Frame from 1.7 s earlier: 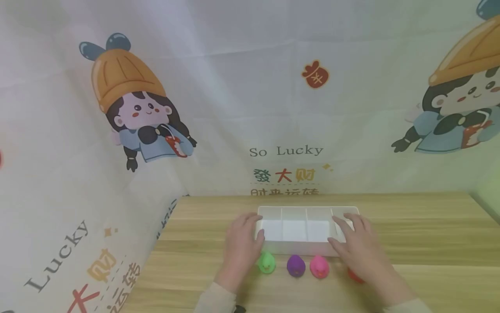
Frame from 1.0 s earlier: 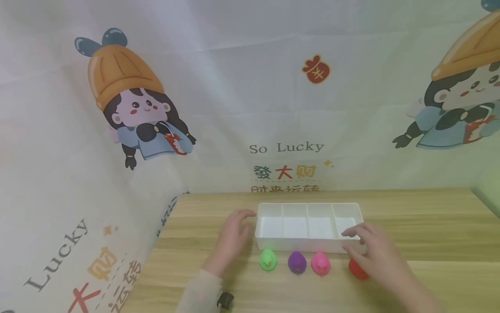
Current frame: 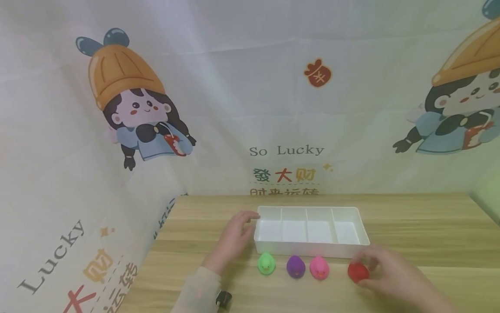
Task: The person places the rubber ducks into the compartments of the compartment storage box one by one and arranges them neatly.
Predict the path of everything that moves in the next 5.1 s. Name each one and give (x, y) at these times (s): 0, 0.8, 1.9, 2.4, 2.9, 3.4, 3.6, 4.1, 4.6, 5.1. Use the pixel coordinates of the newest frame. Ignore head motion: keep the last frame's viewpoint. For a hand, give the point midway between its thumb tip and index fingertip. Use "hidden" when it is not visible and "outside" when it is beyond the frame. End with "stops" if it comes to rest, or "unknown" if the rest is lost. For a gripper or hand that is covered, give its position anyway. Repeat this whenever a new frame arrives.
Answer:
red rubber duck: (359, 272) (359, 273) (354, 270) (347, 266) (334, 259) (316, 252) (311, 250) (297, 238) (290, 230) (283, 226)
right hand: (341, 265) (346, 269) (344, 265) (337, 262) (324, 257) (308, 250) (304, 247) (291, 236) (283, 229) (275, 225)

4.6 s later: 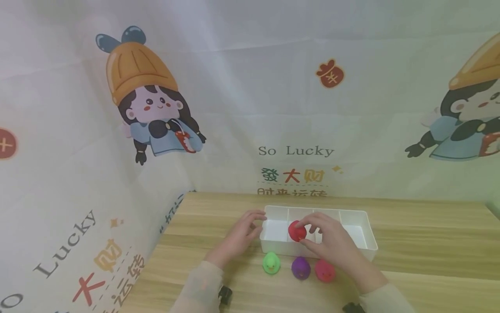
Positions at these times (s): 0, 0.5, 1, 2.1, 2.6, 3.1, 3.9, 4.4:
red rubber duck: (297, 230) (290, 226) (283, 225) (277, 228) stops
right hand: (289, 229) (282, 224) (275, 222) (268, 224) (266, 224) (266, 225) (265, 222) (274, 224)

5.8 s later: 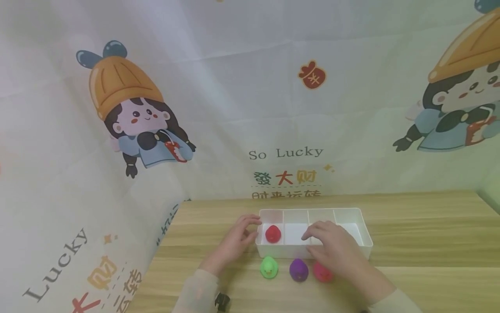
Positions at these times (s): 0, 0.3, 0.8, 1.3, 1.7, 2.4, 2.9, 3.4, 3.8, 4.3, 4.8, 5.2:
pink rubber duck: (322, 271) (322, 271) (322, 271) (322, 271) (322, 271) (322, 272) (322, 270) (321, 269) (320, 267) (317, 263) (312, 256) (310, 253)
right hand: (295, 237) (297, 241) (302, 245) (307, 250) (308, 255) (309, 265) (309, 265) (307, 263) (307, 260) (306, 256) (304, 251) (300, 247)

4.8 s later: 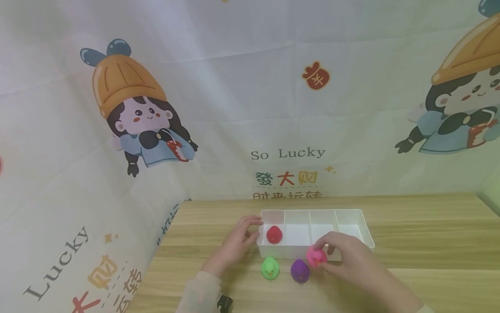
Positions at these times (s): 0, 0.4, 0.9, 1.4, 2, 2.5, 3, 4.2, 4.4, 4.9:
pink rubber duck: (316, 256) (314, 252) (310, 247) (308, 243) (305, 240) (302, 237) stops
right hand: (307, 251) (303, 247) (299, 242) (297, 238) (294, 235) (292, 231) (289, 228) stops

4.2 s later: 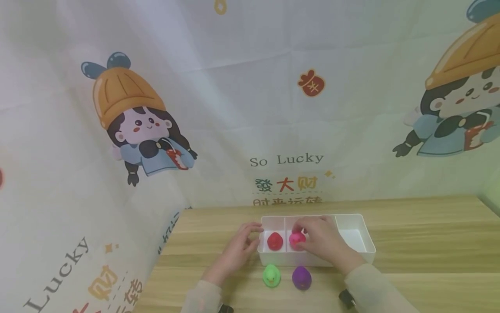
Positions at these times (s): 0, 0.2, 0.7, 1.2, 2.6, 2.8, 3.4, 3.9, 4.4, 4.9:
right hand: (285, 233) (285, 234) (287, 235) (287, 235) (292, 236) (292, 240) (294, 251) (293, 260) (289, 269) (290, 271)

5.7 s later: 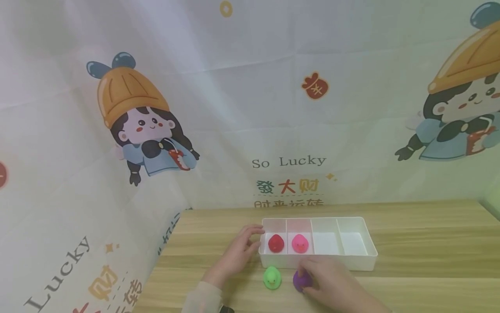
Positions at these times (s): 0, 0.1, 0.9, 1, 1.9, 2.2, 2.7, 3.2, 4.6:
purple rubber duck: (302, 280) (302, 280) (303, 278) (303, 276) (306, 273) (309, 269) (311, 264) (315, 259) (324, 243)
right hand: (291, 274) (291, 274) (290, 272) (291, 271) (295, 265) (298, 264) (301, 259) (304, 254) (311, 238)

